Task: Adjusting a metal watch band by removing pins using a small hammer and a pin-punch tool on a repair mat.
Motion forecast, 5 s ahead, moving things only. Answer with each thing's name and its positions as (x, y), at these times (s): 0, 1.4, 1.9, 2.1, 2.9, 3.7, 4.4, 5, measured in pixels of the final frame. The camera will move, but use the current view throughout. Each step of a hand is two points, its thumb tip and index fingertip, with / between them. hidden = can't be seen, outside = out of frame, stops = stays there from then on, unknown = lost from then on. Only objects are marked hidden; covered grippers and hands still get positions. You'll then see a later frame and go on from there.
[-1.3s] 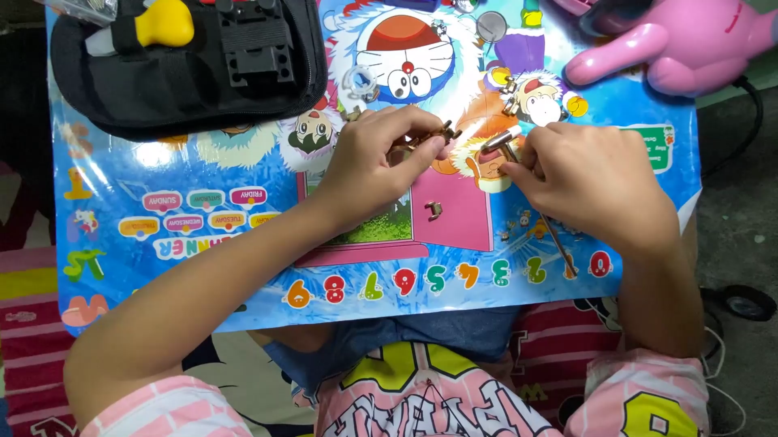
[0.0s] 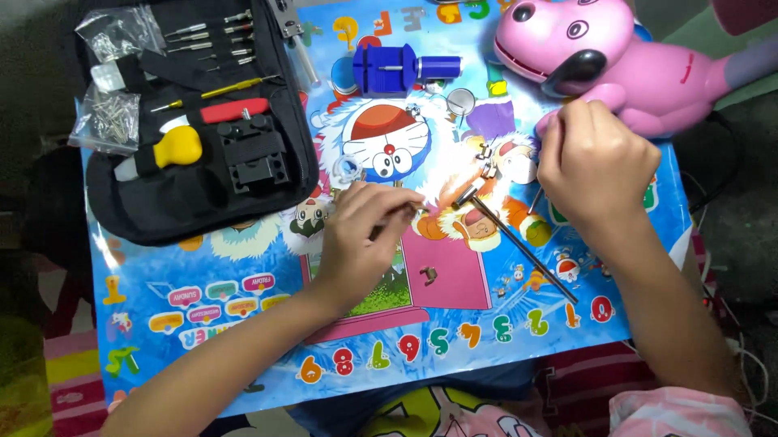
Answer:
metal watch band section: (407, 210) (433, 246) (452, 251) stops
thin metal pin punch: (536, 199) (473, 239) (461, 254) (461, 254) hidden hidden hidden hidden
left hand: (411, 211)/(420, 199) (439, 244)/(440, 244) (448, 258)/(447, 250) (445, 259)/(447, 249) (446, 258)/(444, 249) stops
right hand: (558, 115)/(570, 133) (480, 222)/(480, 221) (470, 249)/(465, 253) (473, 251)/(468, 251) (463, 249)/(461, 251) (462, 251)/(462, 253) (461, 255)/(463, 263) (457, 258)/(457, 263)

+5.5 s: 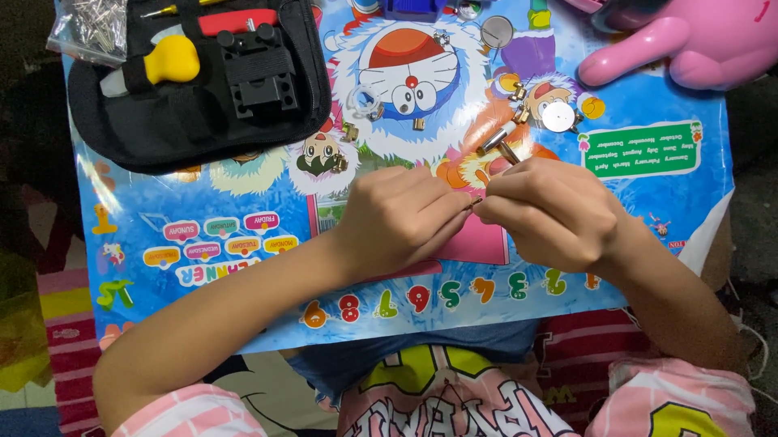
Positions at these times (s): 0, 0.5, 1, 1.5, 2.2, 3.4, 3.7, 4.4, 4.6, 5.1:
metal watch band section: (472, 204) (471, 204) (469, 204) (462, 214) hidden hidden (459, 186) (455, 183) (457, 183) (448, 193)
thin metal pin punch: hidden (487, 187) hidden hidden hidden hidden (513, 158) (489, 177) stops
left hand: (471, 209)/(462, 203) (469, 210)/(463, 204) (471, 210)/(464, 202) (466, 211)/(460, 206) (470, 209)/(453, 215) (439, 178)/(444, 187) (444, 183)/(448, 176) (448, 180)/(449, 181) (453, 177)/(449, 185) (453, 183)/(447, 190)
right hand: (487, 201)/(481, 209) (479, 205)/(480, 209) (482, 200)/(475, 214) (488, 192)/(468, 216) (478, 219)/(467, 214) (469, 180)/(470, 186) (498, 156)/(496, 162) (472, 180)/(466, 182) (475, 174)/(474, 175) (465, 177)/(470, 180)

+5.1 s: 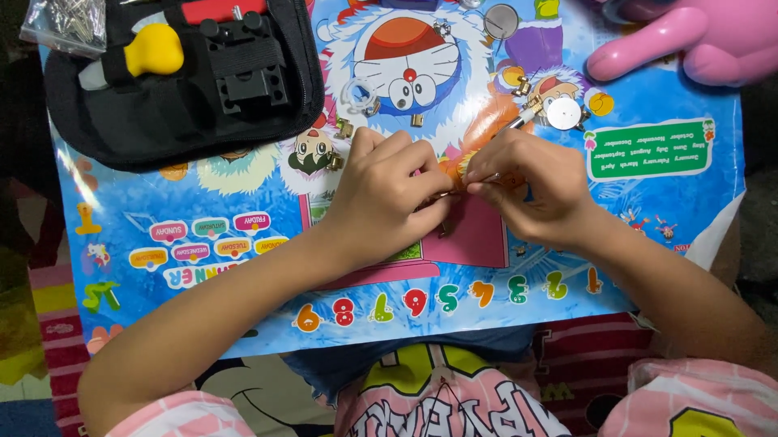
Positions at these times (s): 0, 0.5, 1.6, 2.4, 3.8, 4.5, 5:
left hand: (452, 182)/(446, 190) (448, 184)/(446, 193) (444, 183)/(449, 195) (447, 182)/(447, 195) (434, 175)/(440, 187) (445, 179)/(446, 188) (442, 178)/(446, 189)

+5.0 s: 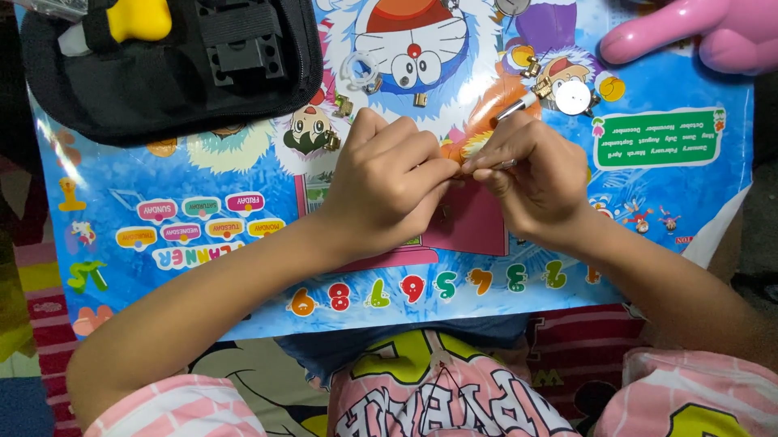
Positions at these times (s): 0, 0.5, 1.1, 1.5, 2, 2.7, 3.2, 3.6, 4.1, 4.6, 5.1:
thin metal pin punch: (503, 164) (500, 165) (501, 164) (500, 164) (502, 164) (503, 164) (500, 165) (500, 164) (500, 178) stops
left hand: (446, 161)/(450, 172) (446, 159)/(449, 172) (443, 157)/(448, 174) (445, 156)/(449, 173) (445, 159)/(446, 178) (449, 158)/(436, 178) stops

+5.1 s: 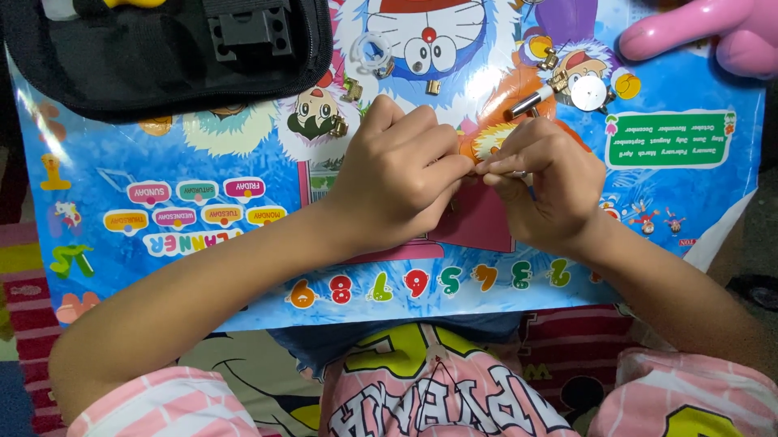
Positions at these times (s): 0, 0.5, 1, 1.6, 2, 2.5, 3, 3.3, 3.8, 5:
metal watch band section: (473, 175) hidden hidden (467, 196) (468, 191) (474, 179) (478, 160) (452, 141) (446, 113) (470, 166)
thin metal pin punch: (515, 174) (514, 173) (513, 183) (514, 191) (508, 181) (518, 161) (522, 142) (509, 148) (508, 142) (514, 152)
left hand: (458, 151)/(444, 171) (458, 150)/(439, 175) (437, 153)/(427, 189) (469, 175)/(462, 191) (460, 166)/(455, 191) (479, 166)/(466, 175) (483, 155)/(481, 157) (452, 129)/(456, 168) (437, 109)/(446, 122) (463, 172)/(457, 171)
right hand: (489, 167)/(501, 171) (490, 167)/(496, 169) (479, 179)/(492, 178) (482, 183)/(497, 193) (481, 175)/(491, 183) (495, 159)/(505, 166) (521, 143)/(506, 156) (508, 149)/(488, 161) (510, 146)/(488, 158) (490, 153)/(493, 155)

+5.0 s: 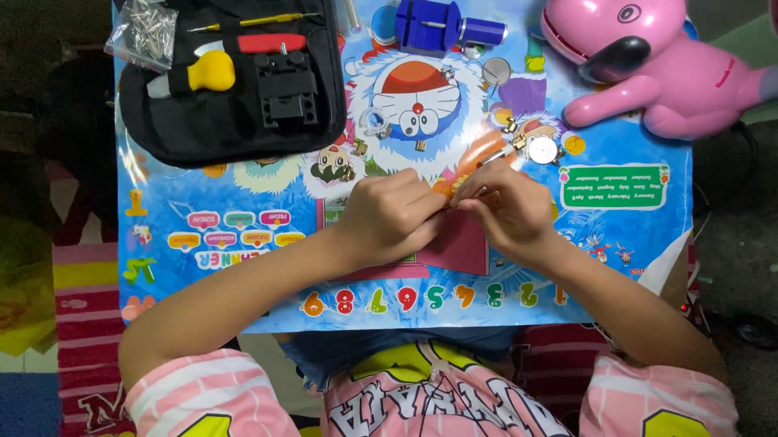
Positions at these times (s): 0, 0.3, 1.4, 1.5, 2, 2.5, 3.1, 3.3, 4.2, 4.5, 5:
left hand: (442, 208)/(438, 207) (443, 203)/(441, 204) (439, 207)/(438, 205) (438, 206)/(438, 206) (437, 205)/(437, 206) (431, 204)/(436, 208) (424, 200)/(434, 206) (423, 201)/(433, 208) (435, 206)/(438, 207) stops

